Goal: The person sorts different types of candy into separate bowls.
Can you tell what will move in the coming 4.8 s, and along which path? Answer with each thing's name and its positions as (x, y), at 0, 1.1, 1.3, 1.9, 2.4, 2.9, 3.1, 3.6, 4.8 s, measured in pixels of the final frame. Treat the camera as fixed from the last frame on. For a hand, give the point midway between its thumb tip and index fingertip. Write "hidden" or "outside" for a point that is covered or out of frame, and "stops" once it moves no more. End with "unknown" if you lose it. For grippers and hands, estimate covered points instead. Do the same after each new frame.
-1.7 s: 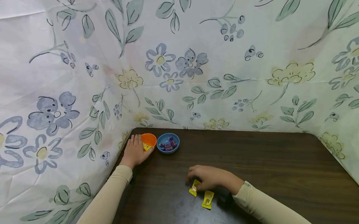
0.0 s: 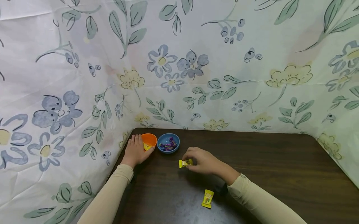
yellow wrapped candy: (185, 163) (172, 147) (169, 146) (162, 145) (158, 143) (152, 142) (150, 141) (152, 145) (152, 145)
right hand: (184, 166) (170, 149) (167, 147) (161, 146) (157, 144) (151, 142) (149, 141) (156, 140) (190, 178)

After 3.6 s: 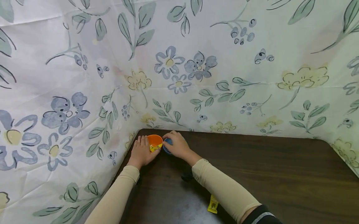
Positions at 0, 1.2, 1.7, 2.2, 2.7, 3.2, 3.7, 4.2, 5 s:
yellow wrapped candy: (213, 205) (213, 205) (213, 205) (213, 207) (214, 208) (215, 208) (211, 208) (203, 203) (183, 193)
right hand: (162, 141) (196, 182) (204, 206) (208, 211) (211, 215) (216, 210) (209, 210) (200, 207) (181, 196)

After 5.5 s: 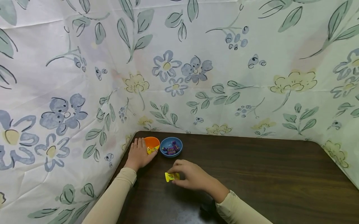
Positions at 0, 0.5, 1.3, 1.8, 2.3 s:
yellow wrapped candy: (172, 177) (170, 162) (168, 156) (168, 154) (166, 152)
right hand: (169, 180) (166, 165) (164, 158) (165, 156) (164, 154)

